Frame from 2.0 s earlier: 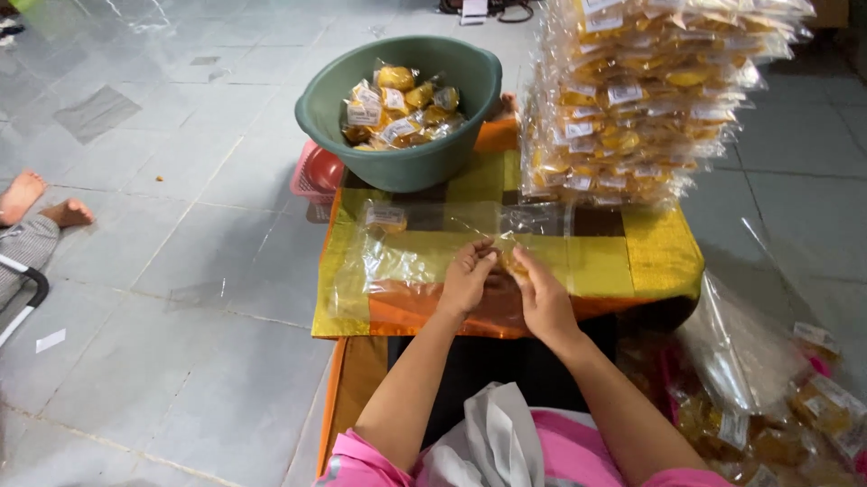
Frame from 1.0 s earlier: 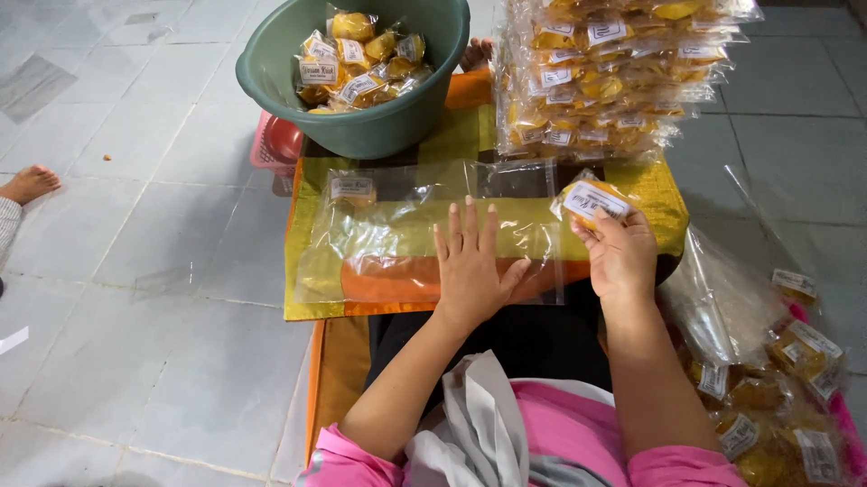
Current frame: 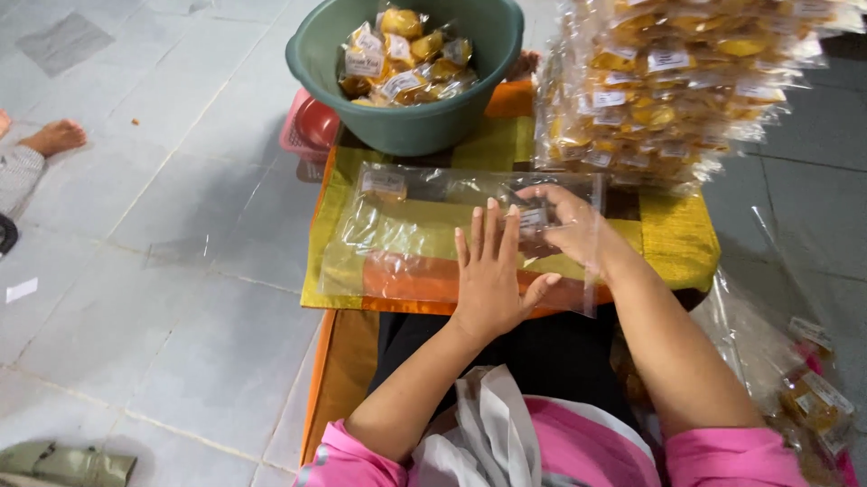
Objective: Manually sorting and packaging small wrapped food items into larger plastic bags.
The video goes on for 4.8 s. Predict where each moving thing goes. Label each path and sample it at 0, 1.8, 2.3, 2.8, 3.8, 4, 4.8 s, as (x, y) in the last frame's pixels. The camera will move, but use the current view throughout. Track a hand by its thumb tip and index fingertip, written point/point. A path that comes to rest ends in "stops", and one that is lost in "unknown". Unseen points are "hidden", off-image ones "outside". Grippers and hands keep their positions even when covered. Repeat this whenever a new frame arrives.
wrapped yellow snack with white label: (532, 219) (365, 208) (351, 198) stops
large clear plastic bag: (463, 238) (470, 235) (453, 225) (437, 207) (421, 210) (417, 210) (416, 219)
left hand: (559, 279)/(513, 211) (391, 239)/(350, 210) (375, 237)/(343, 218) (503, 167)/(493, 150) (506, 200)/(490, 160) (508, 198)/(491, 160) (494, 198)/(496, 169)
right hand: (521, 245)/(519, 197) (413, 247)/(378, 228) (403, 218)/(372, 212) (423, 227)/(426, 217) (412, 77)/(392, 64) (393, 104)/(381, 69) (418, 85)/(415, 61)

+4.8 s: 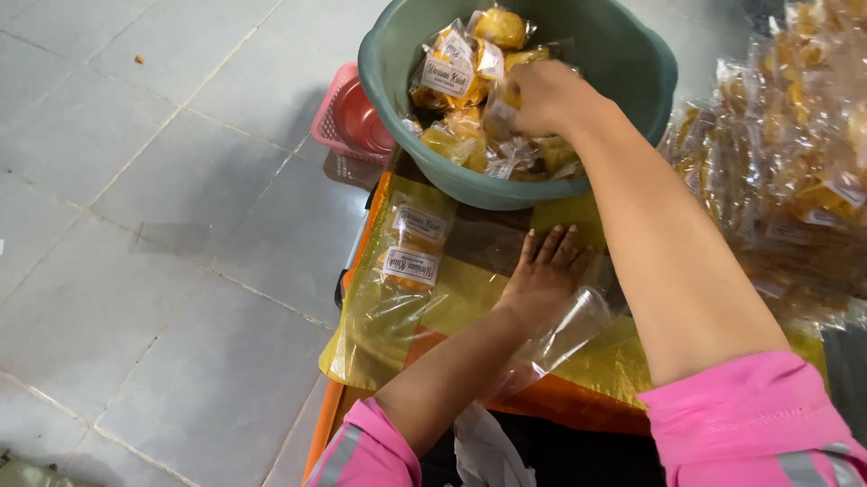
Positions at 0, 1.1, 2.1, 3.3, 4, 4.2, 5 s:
wrapped yellow snack with white label: (504, 108) (597, 293) (575, 322) (579, 306) (574, 329) (564, 340) (548, 346)
large clear plastic bag: (481, 304) (561, 344) stops
left hand: (576, 284)/(585, 248) (589, 273)/(566, 257) (593, 289)/(580, 290) (599, 304)/(592, 294) (601, 313)/(593, 306) (596, 305)/(583, 312) (598, 299)/(590, 301)
right hand: (518, 130)/(520, 95) (603, 306)/(615, 280) (613, 311)/(612, 309) (611, 307)/(617, 299) (608, 310)/(613, 307) (603, 315)/(608, 318) (612, 317)/(617, 310)

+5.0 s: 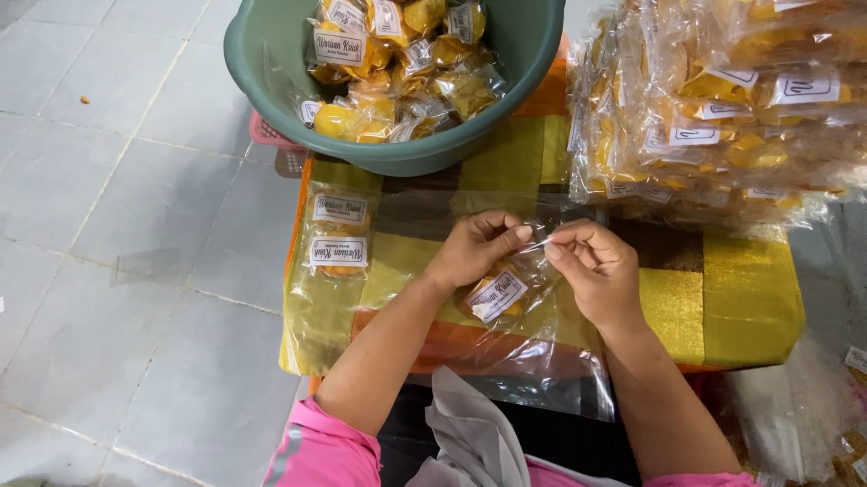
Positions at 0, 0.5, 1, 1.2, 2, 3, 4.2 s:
wrapped yellow snack with white label: (497, 294) (493, 293) (489, 289) (489, 289) (486, 293) (530, 234) (505, 222)
left hand: (528, 236)/(524, 240) (529, 237)/(530, 229) (526, 233)/(526, 229) (527, 233)/(526, 229) (525, 248)/(526, 243) (512, 224)/(524, 194) (510, 208)/(507, 196)
right hand: (545, 251)/(549, 243) (533, 262)/(541, 253) (532, 259)/(537, 255) (530, 256)/(536, 252) (518, 275)/(520, 273) (601, 222)/(584, 218) (553, 250)/(545, 219)

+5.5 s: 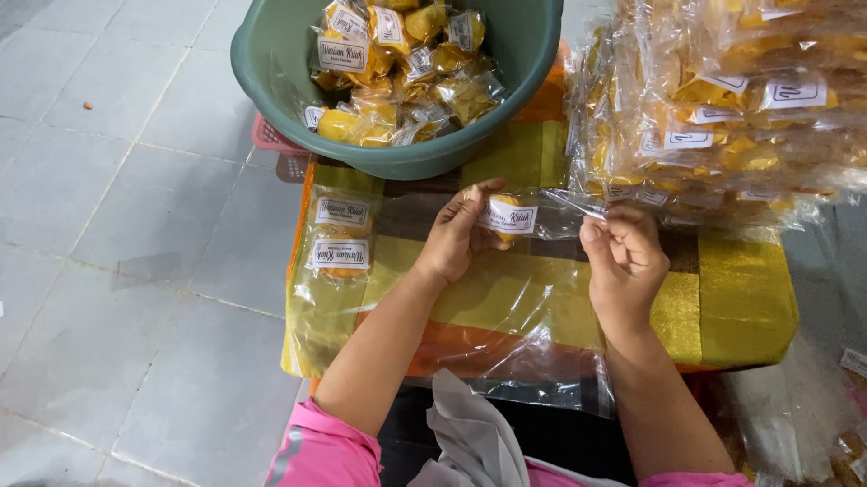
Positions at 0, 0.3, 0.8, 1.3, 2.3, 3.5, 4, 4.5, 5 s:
wrapped yellow snack with white label: (511, 218) (509, 222) (516, 225) (510, 215) (508, 226) (506, 230) (506, 233) (514, 237) (507, 233)
left hand: (479, 190)/(499, 183) (503, 210)/(504, 192) (490, 200)/(505, 181) (507, 222)/(494, 176) (500, 207)/(489, 210) (493, 199)/(491, 200) (487, 195)/(497, 204) (496, 202)/(499, 207) (512, 217)/(511, 211)
right hand: (585, 223)/(587, 220) (605, 226)/(590, 220) (610, 222)/(597, 213) (573, 243)/(557, 234) (556, 253)/(538, 231) (555, 253)/(540, 232) (556, 256)/(539, 237) stops

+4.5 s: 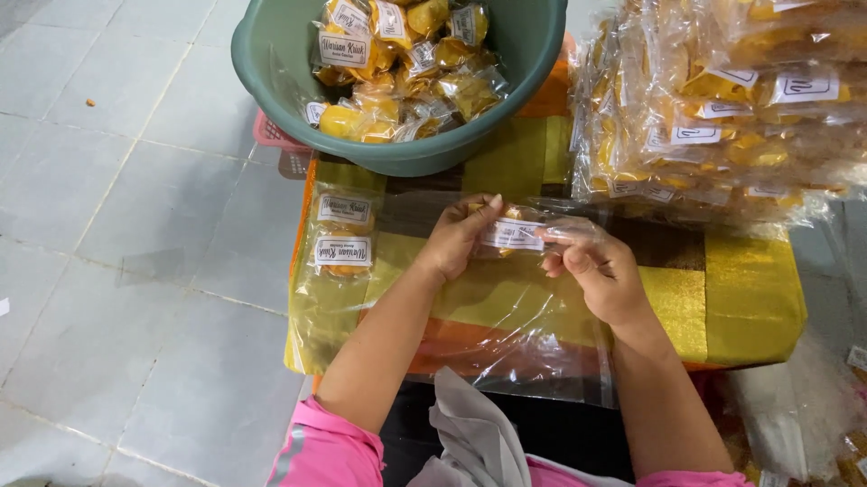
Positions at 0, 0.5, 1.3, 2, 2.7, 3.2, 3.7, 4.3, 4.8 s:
wrapped yellow snack with white label: (516, 233) (509, 229) (520, 229) (560, 252) (551, 272) (548, 265) (536, 254) (532, 241) (576, 265)
large clear plastic bag: (452, 291) (452, 291) (452, 291) (452, 291) (457, 318) (449, 309) (447, 294) (444, 294) (460, 326)
left hand: (498, 197)/(501, 202) (514, 212)/(513, 206) (512, 222)/(500, 207) (559, 266)/(549, 211) (537, 302)/(531, 301) (527, 302)/(522, 294) (529, 274)/(512, 264) (519, 260)/(499, 228) (551, 396)/(556, 347)
right hand: (566, 251)/(544, 236) (564, 256)/(542, 236) (588, 226)/(626, 181) (593, 240)/(596, 239) (590, 315)/(582, 315) (584, 311)/(578, 312) (580, 292)/(583, 283) (562, 259)/(563, 246) (590, 284)/(603, 280)

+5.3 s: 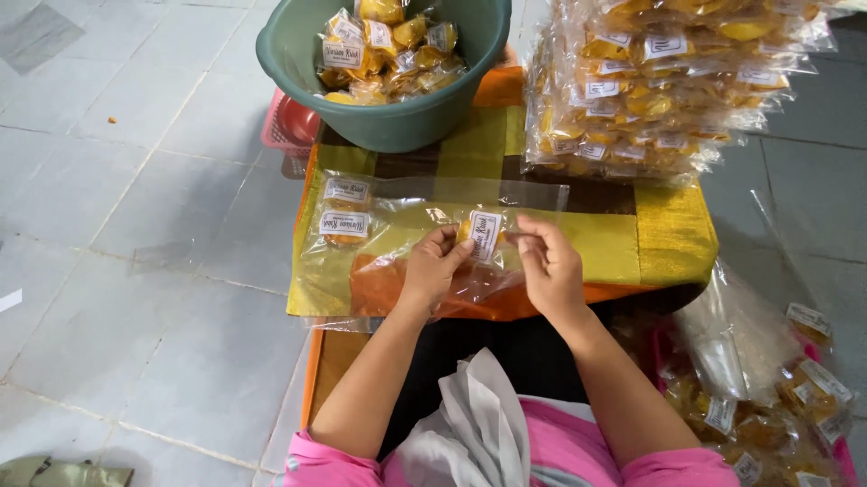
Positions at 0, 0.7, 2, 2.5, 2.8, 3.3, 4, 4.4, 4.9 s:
left hand: (470, 245)/(464, 228) (481, 246)/(469, 245) (488, 258)/(477, 248) stops
right hand: (522, 243)/(514, 225) (490, 265)/(499, 244) (503, 255)/(504, 253) stops

